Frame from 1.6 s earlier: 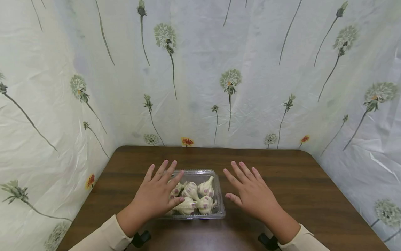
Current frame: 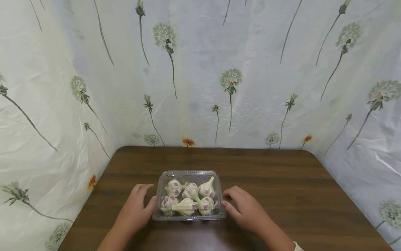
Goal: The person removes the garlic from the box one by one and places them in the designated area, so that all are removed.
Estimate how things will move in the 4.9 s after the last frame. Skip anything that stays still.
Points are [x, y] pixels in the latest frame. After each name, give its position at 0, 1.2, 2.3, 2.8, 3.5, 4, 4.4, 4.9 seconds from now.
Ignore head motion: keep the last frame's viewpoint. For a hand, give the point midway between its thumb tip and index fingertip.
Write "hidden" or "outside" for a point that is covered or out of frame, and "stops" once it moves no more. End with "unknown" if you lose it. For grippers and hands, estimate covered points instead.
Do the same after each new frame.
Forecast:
left hand: [166, 190] [165, 215] [164, 218] [164, 218] [164, 220] [164, 220] [164, 216] [163, 200]
right hand: [228, 198] [228, 215] [228, 212] [227, 211] [228, 211] [228, 209] [228, 206] [227, 202]

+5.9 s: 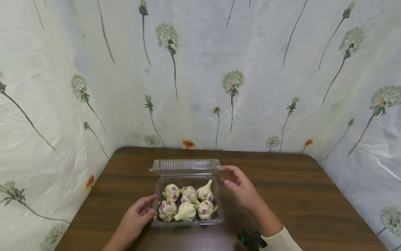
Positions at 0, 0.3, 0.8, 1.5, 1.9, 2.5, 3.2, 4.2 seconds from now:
right hand: [230, 173] [228, 169] [225, 170] [223, 176] [222, 177] [223, 177] [222, 182] [213, 202]

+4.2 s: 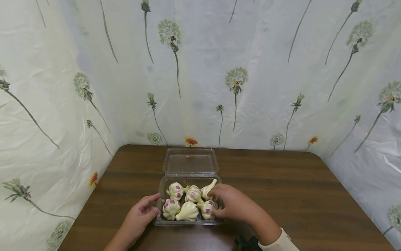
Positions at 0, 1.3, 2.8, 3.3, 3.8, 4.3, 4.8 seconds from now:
white garlic bulb with purple marks: [209, 210] [209, 210] [209, 202] [208, 196] [210, 192] [216, 186] [222, 182]
right hand: [217, 201] [216, 206] [217, 198] [217, 193] [219, 189] [224, 184] [231, 180]

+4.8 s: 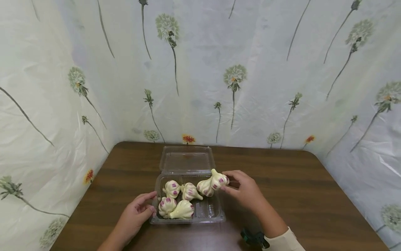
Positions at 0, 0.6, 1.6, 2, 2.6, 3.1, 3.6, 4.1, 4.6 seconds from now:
white garlic bulb with purple marks: [219, 181] [232, 187] [247, 188] [252, 187] [259, 188] [263, 187] stops
right hand: [228, 179] [241, 184] [255, 184] [260, 182] [267, 183] [271, 182] [272, 182] stops

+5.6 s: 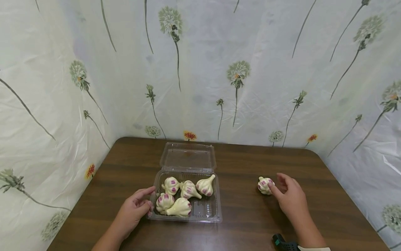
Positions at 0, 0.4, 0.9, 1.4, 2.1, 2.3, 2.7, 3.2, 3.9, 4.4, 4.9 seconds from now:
right hand: [277, 176] [268, 176] [253, 180] [239, 183] [224, 180] [221, 180] [215, 181] [212, 181] [209, 183] stops

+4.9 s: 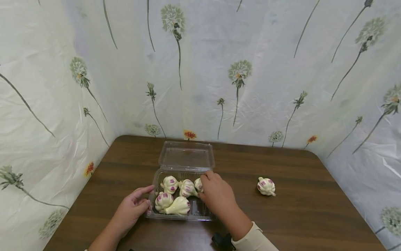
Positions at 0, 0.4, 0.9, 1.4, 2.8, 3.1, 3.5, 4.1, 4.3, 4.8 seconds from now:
white garlic bulb with purple marks: [202, 185] [202, 185] [201, 186] [199, 184] [204, 178] [207, 178] [212, 179] [226, 180] [228, 179] [233, 179]
right hand: [208, 185] [210, 184] [211, 183] [209, 182] [214, 176] [217, 175] [223, 175] [236, 176] [238, 176] [244, 175]

